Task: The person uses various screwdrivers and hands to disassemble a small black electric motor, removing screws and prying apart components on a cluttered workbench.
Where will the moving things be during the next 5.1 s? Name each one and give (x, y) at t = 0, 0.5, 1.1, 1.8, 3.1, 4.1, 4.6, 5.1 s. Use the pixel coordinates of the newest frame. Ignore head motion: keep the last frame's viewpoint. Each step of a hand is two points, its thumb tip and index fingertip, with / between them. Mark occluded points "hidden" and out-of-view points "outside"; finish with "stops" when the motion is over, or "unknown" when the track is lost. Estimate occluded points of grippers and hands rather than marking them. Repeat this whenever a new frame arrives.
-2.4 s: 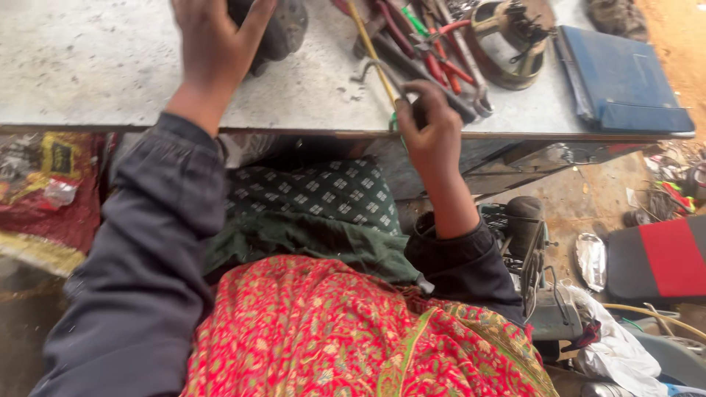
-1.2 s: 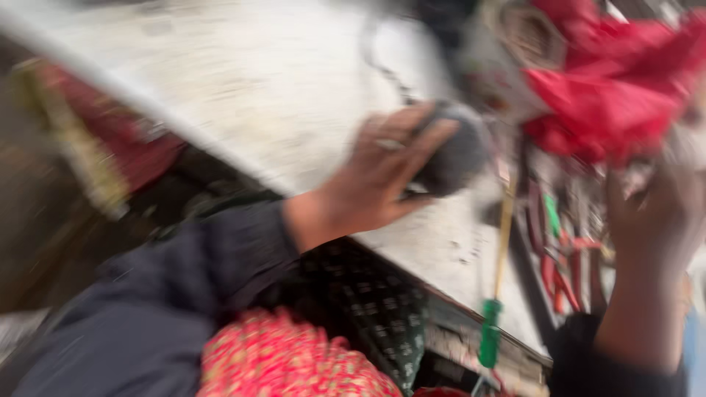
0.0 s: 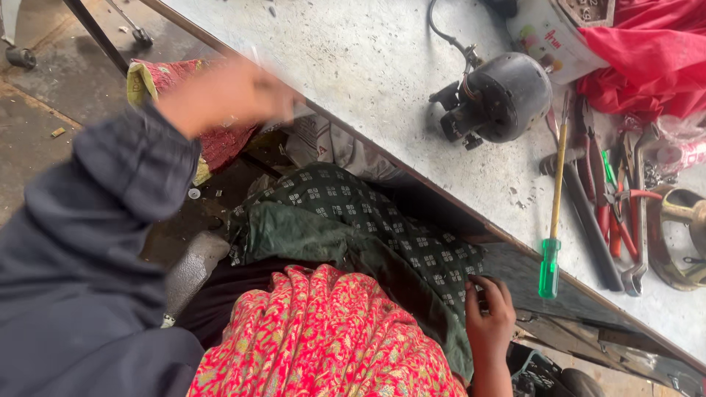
small black electric motor: (502, 99) (502, 99) (502, 99) (502, 99) (510, 117) (500, 109) (501, 111) (514, 106)
long green-handled screwdriver with yellow shaft: (556, 204) (556, 204) (556, 204) (556, 204) hidden (548, 184) (554, 188) (559, 188)
left hand: (278, 117)/(276, 101) outside outside (484, 384)/(508, 367) (459, 148)/(473, 60) (462, 104)/(453, 64) (452, 97)/(444, 54) unknown
right hand: (469, 284)/(473, 278) (476, 292)/(480, 285) (475, 291)/(479, 286) (464, 296)/(469, 287) (523, 100)/(518, 87) (526, 232)/(547, 216) (545, 229)/(553, 212) (609, 176)/(609, 168)

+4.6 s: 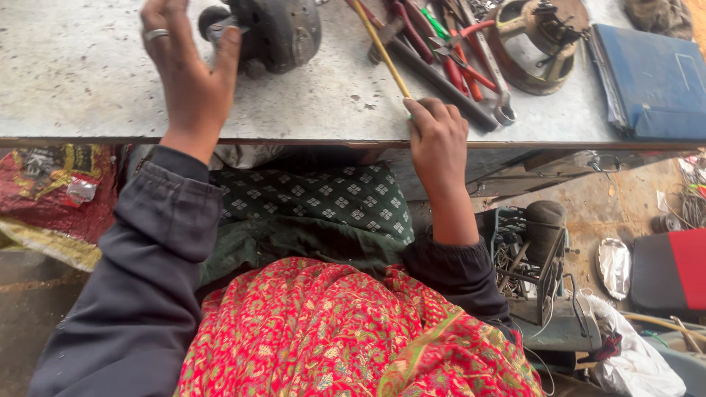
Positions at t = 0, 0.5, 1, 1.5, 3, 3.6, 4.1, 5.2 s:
small black electric motor: (276, 31) (275, 21) (273, 8) (299, 50) (304, 45) (296, 44) (293, 40) (288, 46)
short green-handled screwdriver: (434, 22) (434, 22) outside (361, 136) (356, 130) (357, 101) (380, 100) (352, 67)
right hand: (411, 120)/(408, 99) (450, 28)/(446, 19) (465, 4)/outside (368, 147)/(359, 133) (364, 130)/(343, 122) (367, 120)/(361, 98) (379, 97)/(378, 85) (334, 56)/(337, 54)

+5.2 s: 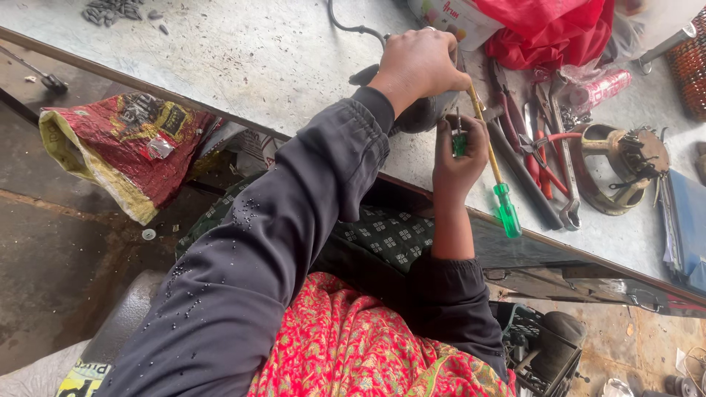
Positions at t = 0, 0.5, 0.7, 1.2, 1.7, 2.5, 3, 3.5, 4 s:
small black electric motor: (421, 105) (423, 105) (423, 101) (424, 98) (427, 96) (430, 93) (431, 93) (427, 98) (429, 101)
short green-handled screwdriver: (459, 138) (460, 136) (459, 136) (460, 131) (459, 130) (463, 125) (464, 123) (465, 128) (466, 130)
left hand: (462, 84)/(444, 63) (462, 82)/(446, 59) (463, 79)/(445, 56) (461, 76)/(447, 52) (459, 70)/(449, 46) (461, 67)/(451, 44) (459, 64)/(451, 42) (462, 69)/(449, 48) (463, 72)/(450, 48)
right hand: (445, 123)/(449, 122) (444, 119)/(446, 122) (442, 119)/(447, 119) (443, 114)/(447, 115) (445, 112)/(449, 112) stops

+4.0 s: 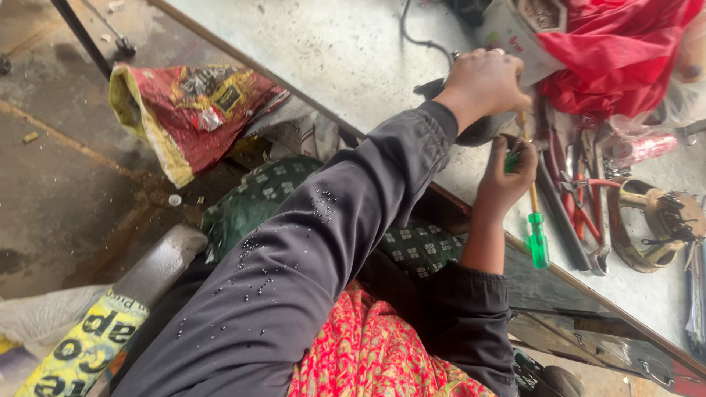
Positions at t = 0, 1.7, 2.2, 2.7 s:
short green-handled screwdriver: (513, 159) (524, 175) (523, 180) (654, 241)
left hand: (523, 102)/(514, 77) (536, 121)/(528, 112) unknown
right hand: (500, 138)/(504, 139) (504, 164)/(517, 159) (509, 166)/(526, 158) (642, 218)/(655, 214)

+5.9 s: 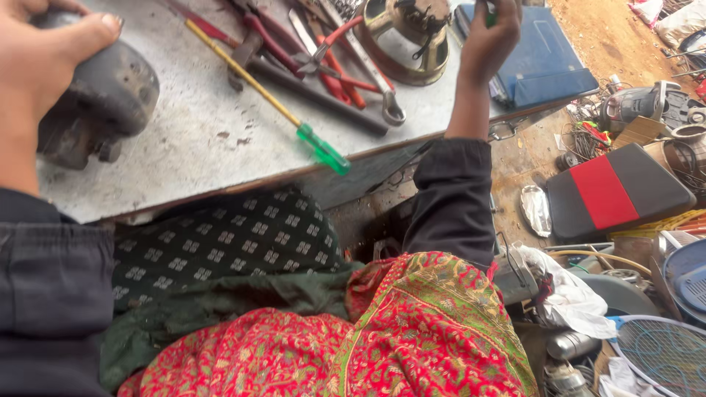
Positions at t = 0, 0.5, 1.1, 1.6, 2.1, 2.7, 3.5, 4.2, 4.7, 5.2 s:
small black electric motor: (99, 99) (96, 91) (115, 97) (104, 88) (71, 84) (70, 84) (77, 90) (81, 92) (77, 90) (45, 77)
short green-handled screwdriver: (490, 15) (491, 0) outside outside outside (461, 41) (461, 40) (456, 39) (455, 46) (190, 179)
left hand: (113, 30)/(89, 27) (111, 28)/(90, 25) (122, 29)/(96, 21) (104, 19)/(85, 14) (71, 16)/(67, 9) (62, 12)/(60, 10) (75, 23)/(72, 21) (79, 23)/(74, 20) (58, 16)/(59, 17) (60, 44)/outside
right hand: outside outside outside outside outside (448, 34)/(450, 24) (444, 30)/(444, 28) (438, 31)/(439, 29) (441, 36)/(452, 30) (229, 157)/(215, 114)

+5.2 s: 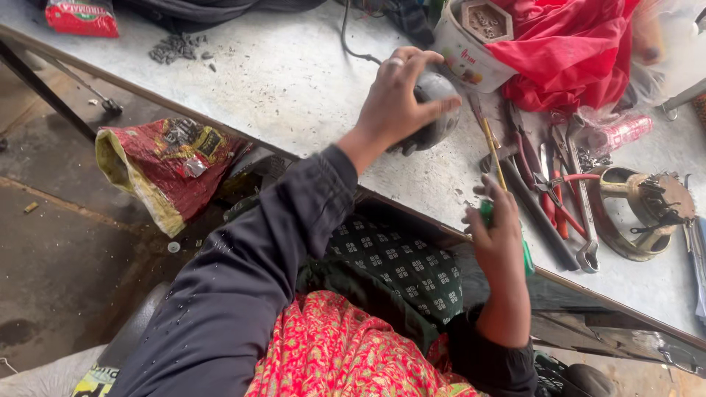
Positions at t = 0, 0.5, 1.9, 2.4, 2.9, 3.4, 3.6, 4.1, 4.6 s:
small black electric motor: (428, 110) (423, 110) (425, 126) (424, 152) (415, 167) (416, 163) (421, 164) (426, 161) (437, 161)
short green-handled screwdriver: (485, 212) hidden (495, 188) (495, 188) (495, 188) (495, 188) (495, 188) hidden hidden
left hand: (456, 102)/(434, 64) (412, 130)/(410, 79) (398, 143)/(399, 109) (399, 150)/(386, 119) (402, 136)/(403, 131) (393, 111)/(405, 133) (392, 109)/(405, 128) (423, 136)/(414, 110) (413, 112)/(422, 111)
right hand: (475, 211)/(489, 181) (453, 178)/(472, 152) (460, 97)/(445, 92) (445, 164)/(457, 137) (432, 142)/(448, 147) (429, 152)/(444, 154) (445, 158)/(462, 144) (444, 163)/(469, 140) (464, 151)/(473, 146)

